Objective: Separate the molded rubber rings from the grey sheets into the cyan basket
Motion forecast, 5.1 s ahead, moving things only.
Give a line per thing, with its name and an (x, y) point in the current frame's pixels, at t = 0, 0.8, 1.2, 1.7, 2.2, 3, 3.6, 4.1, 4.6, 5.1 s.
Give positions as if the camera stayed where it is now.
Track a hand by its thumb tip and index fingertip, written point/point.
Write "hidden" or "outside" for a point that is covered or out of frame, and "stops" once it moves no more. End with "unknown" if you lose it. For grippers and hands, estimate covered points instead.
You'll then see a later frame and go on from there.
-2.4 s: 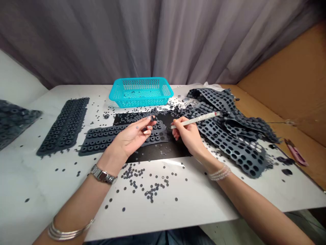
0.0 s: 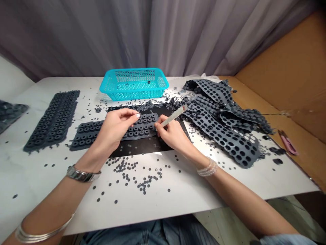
grey sheet of molded rubber rings: (101, 133) (107, 130) (114, 130) (112, 132) (104, 129) (106, 129) (113, 131) (96, 132) (100, 127) (98, 131)
handful of black rubber rings: hidden (135, 124) (138, 121) (141, 118) (144, 114) hidden hidden hidden (137, 121) (134, 121)
left hand: (141, 116)/(142, 115) (140, 121)/(145, 118) (151, 126)/(153, 124) (147, 117)/(147, 118) (141, 114)/(145, 111) (146, 123)/(148, 123) (149, 129)/(152, 129) (138, 115)/(138, 115) (136, 115)/(137, 112) (133, 112)/(138, 110)
right hand: (156, 123)/(160, 130) (158, 116)/(161, 124) (156, 118)/(159, 126) (156, 121)/(159, 127) (159, 116)/(162, 124) (154, 118)/(157, 126) (152, 122)/(154, 129) (154, 121)/(156, 130) (158, 118)/(161, 127) (155, 117)/(157, 122)

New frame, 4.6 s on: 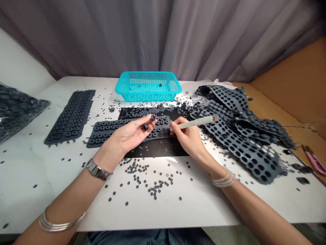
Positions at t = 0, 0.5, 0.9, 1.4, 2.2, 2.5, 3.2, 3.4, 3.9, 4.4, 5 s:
white tape-wrapped hand tool: (194, 123) (189, 119) (185, 119) (178, 116) (186, 122) (175, 128) (175, 126) (175, 126) (190, 118) (184, 120) (185, 120)
grey sheet of molded rubber rings: (116, 127) (113, 131) (125, 131) (127, 131) (116, 127) (116, 127) (136, 125) (135, 124) (129, 129) (130, 129) (143, 130)
handful of black rubber rings: (148, 123) (146, 123) hidden hidden (145, 120) (142, 123) (142, 92) (142, 84) stops
left hand: (149, 117)/(151, 115) (148, 114)/(152, 113) (160, 128)/(162, 124) (159, 128)/(159, 131) (148, 113)/(150, 111) (147, 111)/(148, 111) unknown
right hand: (172, 122)/(174, 132) (168, 121)/(169, 126) (166, 122)/(167, 129) (165, 124)/(165, 129) (171, 119)/(172, 126) (170, 121)/(169, 126) (171, 121)/(170, 124) (172, 121)/(170, 125) (170, 119)/(171, 126) (166, 123)/(167, 129) (166, 124)/(169, 132)

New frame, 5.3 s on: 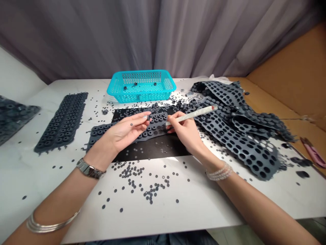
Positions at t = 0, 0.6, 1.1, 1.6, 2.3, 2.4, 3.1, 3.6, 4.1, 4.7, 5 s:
white tape-wrapped hand tool: (192, 115) (189, 115) (177, 117) (176, 116) (189, 115) (189, 115) (182, 116) (172, 118) (168, 116) (183, 115) (182, 115)
grey sheet of molded rubber rings: (142, 135) (108, 130) (122, 130) (122, 132) (143, 134) (109, 130) (140, 132) (113, 133) (112, 133) (139, 134) (106, 131)
handful of black rubber rings: (149, 117) (148, 121) hidden hidden (147, 113) (146, 116) (134, 120) hidden hidden (142, 112) (137, 120)
left hand: (146, 120)/(150, 113) (146, 124)/(150, 113) (154, 126)/(156, 122) (152, 122)/(155, 124) (146, 114)/(147, 113) (145, 113)/(145, 114) (136, 110)/(137, 111) (149, 128)/(151, 125) (144, 120)/(145, 122) (139, 114)/(141, 110) (139, 113)/(139, 113)
right hand: (168, 115)/(169, 123) (166, 115)/(169, 122) (159, 121)/(161, 127) (160, 121)/(162, 128) (168, 114)/(169, 123) (168, 114)/(169, 123) (160, 118)/(163, 125) (155, 122)/(157, 128) (154, 123)/(156, 127) (161, 115)/(163, 124) (161, 115)/(163, 124)

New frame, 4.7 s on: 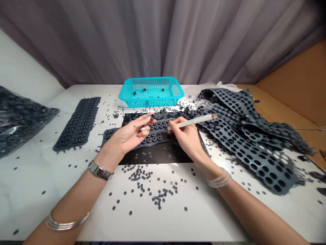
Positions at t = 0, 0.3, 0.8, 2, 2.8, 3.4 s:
white tape-wrapped hand tool: (193, 122) (192, 122) (187, 124) (182, 125) (154, 138) (219, 120)
grey sheet of molded rubber rings: (149, 138) (117, 134) (119, 137) (141, 137) (128, 137) (128, 137)
handful of black rubber rings: (152, 118) (147, 125) hidden hidden (146, 116) hidden
left hand: (150, 119)/(152, 116) (150, 118)/(150, 118) (154, 123)/(155, 125) (148, 118)/(147, 119) (143, 114)/(145, 115) (173, 127)/(175, 117)
right hand: (170, 121)/(172, 130) (170, 121)/(172, 130) (166, 128)/(167, 136) (166, 128)/(167, 136) (154, 128)/(157, 130) (204, 109)/(216, 112)

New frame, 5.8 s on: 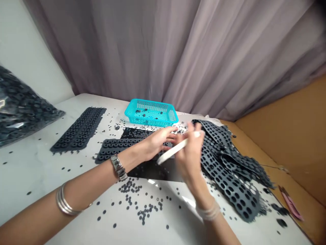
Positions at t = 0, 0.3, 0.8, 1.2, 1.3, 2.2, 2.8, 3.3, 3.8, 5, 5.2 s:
white tape-wrapped hand tool: (177, 148) (219, 157) (174, 150) (172, 151) (170, 150) (182, 147) (172, 144) (171, 145) (170, 146) (171, 166) (170, 167)
grey sheet of molded rubber rings: (130, 145) (130, 145) (121, 148) (128, 147) (127, 147) (131, 142) (125, 146) (126, 148) (136, 149) (124, 148) (124, 148)
right hand: (178, 141)/(177, 134) (204, 137)/(195, 132) (159, 147)/(155, 151) (157, 149)/(154, 156) (156, 149)/(154, 158) (167, 142)/(162, 145) (158, 144)/(154, 149) (157, 145)/(154, 151) (157, 145)/(154, 152) (160, 151)/(155, 149) (160, 153)/(155, 151)

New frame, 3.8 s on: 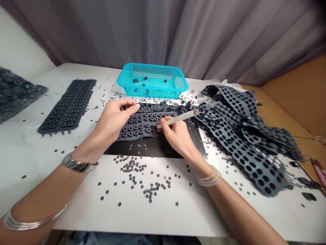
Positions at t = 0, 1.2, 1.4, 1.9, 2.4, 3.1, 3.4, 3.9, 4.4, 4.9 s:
white tape-wrapped hand tool: (178, 119) (181, 143) (180, 144) (174, 147) (175, 146) (171, 145) (171, 147) (169, 147) (176, 145) (174, 146)
grey sheet of molded rubber rings: (135, 126) (117, 125) stops
small black rubber ring: hidden (158, 123) (158, 123) (158, 129) stops
left hand: (143, 109)/(143, 108) (158, 126)/(160, 115) (158, 126)/(160, 116) (155, 130)/(157, 124) (156, 131)/(157, 125) (156, 131)/(158, 126) (155, 131)/(159, 127) (155, 132)/(161, 125) (157, 131)/(160, 133) (157, 132)/(160, 134)
right hand: (161, 119)/(158, 127) (165, 126)/(158, 124) (166, 128)/(159, 126) (165, 133)/(161, 135) stops

